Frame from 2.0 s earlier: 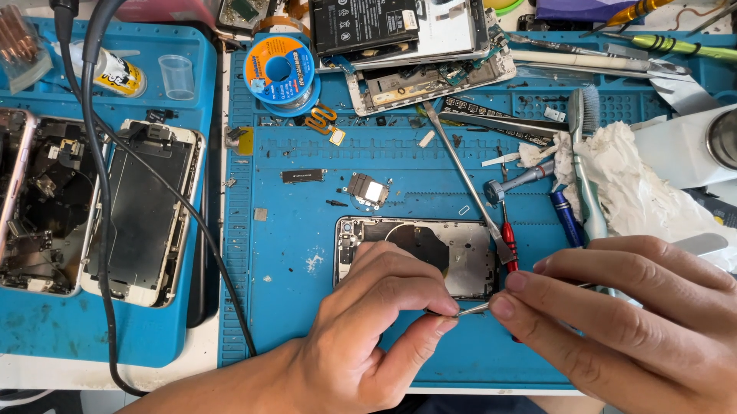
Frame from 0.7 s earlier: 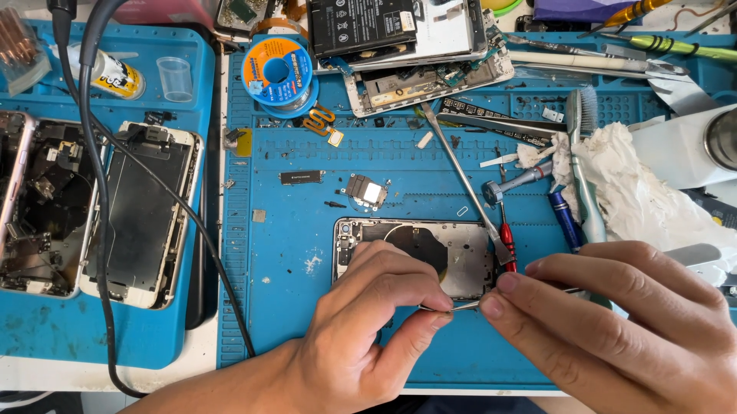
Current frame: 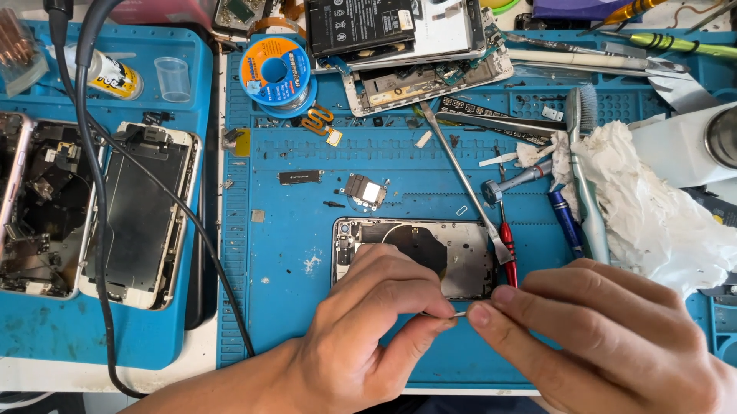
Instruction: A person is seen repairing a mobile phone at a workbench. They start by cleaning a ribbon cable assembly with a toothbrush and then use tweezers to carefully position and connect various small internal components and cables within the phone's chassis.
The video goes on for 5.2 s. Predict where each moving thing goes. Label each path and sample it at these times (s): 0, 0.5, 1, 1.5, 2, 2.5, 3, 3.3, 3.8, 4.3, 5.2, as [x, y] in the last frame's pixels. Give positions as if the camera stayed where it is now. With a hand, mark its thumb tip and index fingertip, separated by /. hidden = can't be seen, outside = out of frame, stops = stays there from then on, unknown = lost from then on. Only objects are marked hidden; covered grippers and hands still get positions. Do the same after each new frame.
black ribbon cable assembly: [438, 316] [445, 320] [449, 316] [450, 316] hidden hidden hidden [462, 318] [421, 300] [414, 296] [407, 297]
straight silver tweezers: [463, 314] [471, 319] [469, 313] [467, 311] [508, 311] [540, 311] [574, 312] hidden hidden hidden [668, 208]
left hand: [443, 312]/[446, 307] [438, 312]/[443, 304] [438, 311]/[443, 304] [439, 311]/[444, 308] [442, 314]/[447, 311] [443, 321]/[447, 314] [445, 321]/[450, 318] [451, 320]/[444, 313] [420, 303]/[414, 295] [415, 298]/[409, 289] [410, 300]/[404, 290]
right hand: [508, 336]/[475, 312] [500, 336]/[480, 312] [499, 351]/[478, 310] [497, 312]/[482, 309] [504, 325]/[464, 306] [516, 318]/[460, 313] [509, 331]/[462, 318] [512, 334]/[481, 319] [565, 218]/[560, 208] [507, 266]/[472, 221] [598, 173]/[666, 87]

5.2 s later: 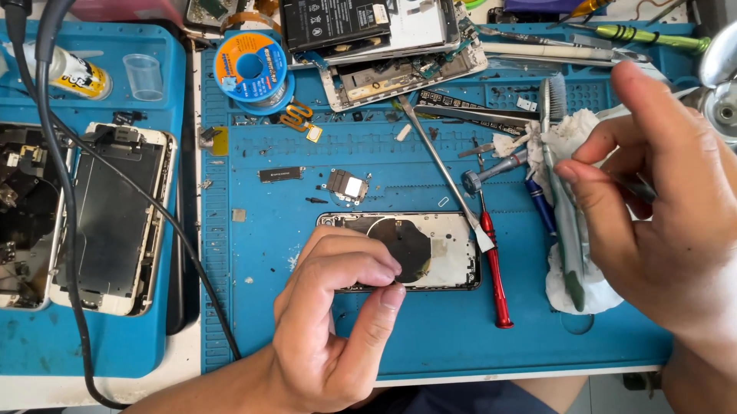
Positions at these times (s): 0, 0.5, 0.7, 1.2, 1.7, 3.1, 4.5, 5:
straight silver tweezers: [633, 187] [637, 191] [631, 181] [614, 157] [563, 212] [532, 268] [516, 258] [516, 258]
left hand: [393, 287]/[386, 278] [396, 289]/[390, 280] [398, 287]/[392, 278] [401, 272]/[398, 269] [408, 273]/[403, 265] [419, 275]/[411, 268] [419, 275]/[411, 265] [416, 270]/[405, 261]
right hand: [569, 158]/[627, 72] [574, 168]/[604, 88] [553, 174]/[566, 114] [614, 173]/[609, 79] [530, 205]/[529, 160] [486, 225]/[493, 201] [540, 326]/[565, 335] unknown

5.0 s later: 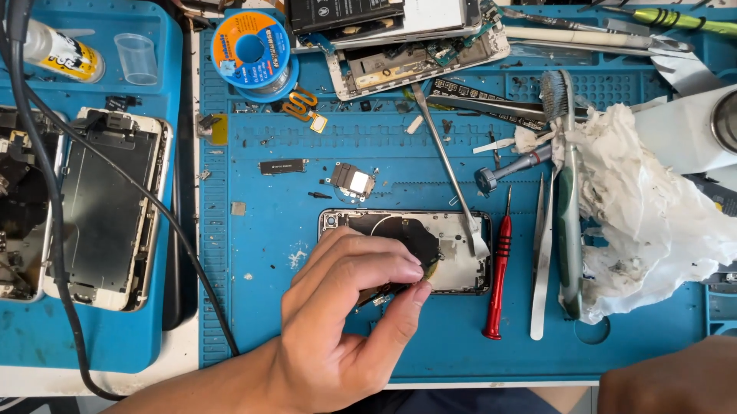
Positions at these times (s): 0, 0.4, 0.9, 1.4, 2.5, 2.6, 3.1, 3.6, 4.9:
black ribbon cable assembly: [382, 293] [382, 297] [397, 293] [386, 297] [359, 313] [360, 309] [344, 306] hidden hidden
curved-tip metal tweezers: [488, 108] [488, 108] [485, 112] [647, 87] [619, 261] [619, 267] [616, 259] [624, 245] [630, 268]
gray precision screwdriver: [518, 164] [518, 164] [518, 164] [532, 172] [498, 132] stops
green and white toothbrush: [568, 193] [568, 193] [568, 193] [591, 224] [559, 199] stops
left hand: [425, 281]/[414, 272] [427, 285]/[417, 274] [427, 294]/[416, 277] [413, 289]/[416, 283] [434, 295]/[449, 270] [446, 306]/[455, 270] [415, 277]/[417, 277] [264, 239]/[240, 212] [447, 276]/[446, 282]

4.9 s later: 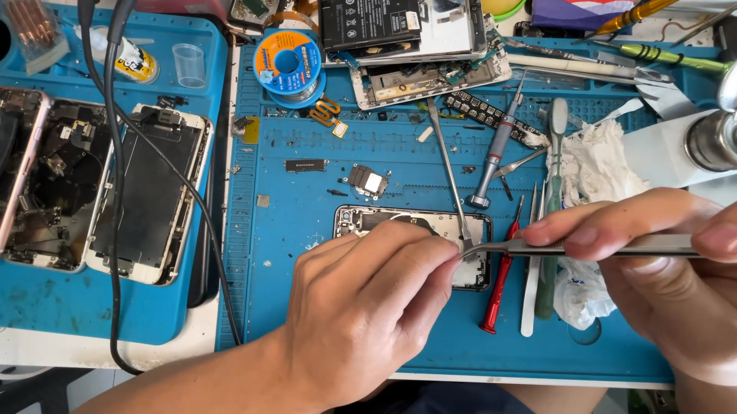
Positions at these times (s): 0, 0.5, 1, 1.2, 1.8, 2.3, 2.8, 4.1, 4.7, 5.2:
black ribbon cable assembly: hidden hidden [392, 292] [373, 263] [416, 256] [420, 268] [426, 275] [421, 256] [440, 271] [439, 281]
curved-tip metal tweezers: [605, 248] [604, 249] [603, 239] [608, 234] [582, 297] [564, 319] [554, 322] [597, 324] [546, 320] [547, 329]
left hand: [448, 252]/[447, 255] [453, 257]/[453, 259] [447, 254]/[451, 258] [449, 251]/[437, 243] [441, 268]/[442, 237] [438, 272]/[435, 251] [441, 277]/[434, 254] [440, 271]/[426, 233] [446, 282]/[429, 281] [444, 281]/[426, 286]
right hand: [648, 250]/[687, 240] [643, 251]/[680, 239] [554, 257]/[549, 250] [558, 262]/[554, 248] [559, 324]/[531, 289] [540, 376]/[515, 318] [528, 343]/[533, 326] [566, 328]/[506, 282] [537, 358]/[525, 328] [537, 366]/[531, 343]

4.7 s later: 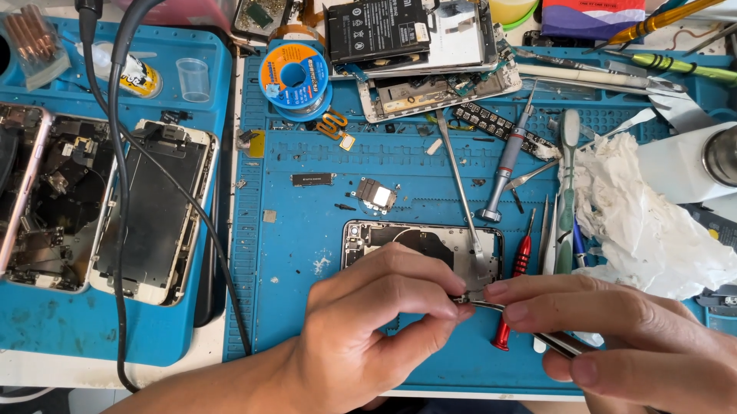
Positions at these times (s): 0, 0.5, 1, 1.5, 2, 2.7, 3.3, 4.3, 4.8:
black ribbon cable assembly: [461, 299] [460, 310] [461, 311] [462, 314] [462, 315] [426, 308] hidden hidden [462, 310]
curved-tip metal tweezers: [570, 348] [572, 358] [571, 358] [571, 364] [579, 359] [590, 343] [611, 351] [612, 274] [624, 271]
left hand: [466, 310]/[450, 311] [464, 309]/[447, 316] [464, 308]/[448, 315] [464, 311]/[449, 317] [459, 308]/[447, 316] [474, 325]/[460, 290] [466, 328]/[460, 308] [465, 322]/[467, 306] [476, 319]/[467, 294]
right hand: [560, 386]/[549, 358] [561, 395]/[557, 375] [558, 394]/[551, 372] [555, 399]/[549, 378] [573, 397]/[565, 360] [592, 364]/[526, 317] [606, 374]/[590, 345] [558, 320]/[568, 299] [588, 300]/[596, 282]

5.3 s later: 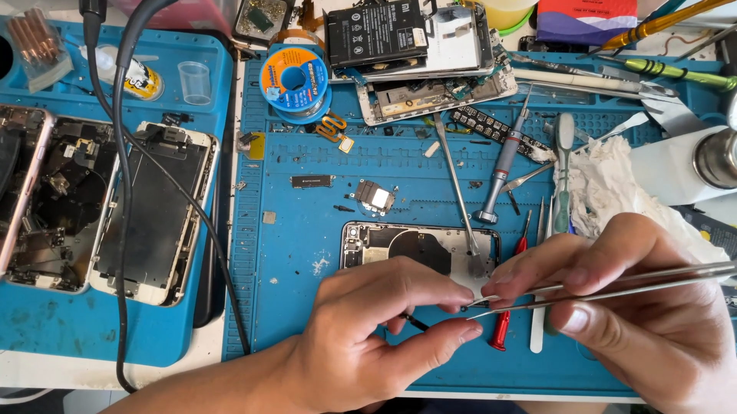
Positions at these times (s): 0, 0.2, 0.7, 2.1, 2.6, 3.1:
black ribbon cable assembly: [417, 323] [414, 322] [393, 301] [328, 240] [390, 209] [460, 288]
curved-tip metal tweezers: [610, 287] [611, 288] [635, 245] [618, 231] [624, 218] [622, 266]
left hand: [475, 327]/[465, 299] [471, 322]/[467, 298] [445, 282]/[443, 282] [311, 165]/[283, 116] [385, 231]/[396, 162] [459, 307]/[468, 273]
right hand: [566, 307]/[581, 291] [561, 308]/[579, 293] [584, 272]/[580, 252] [583, 249]/[573, 244] [575, 274]/[560, 252] [521, 328]/[504, 289]

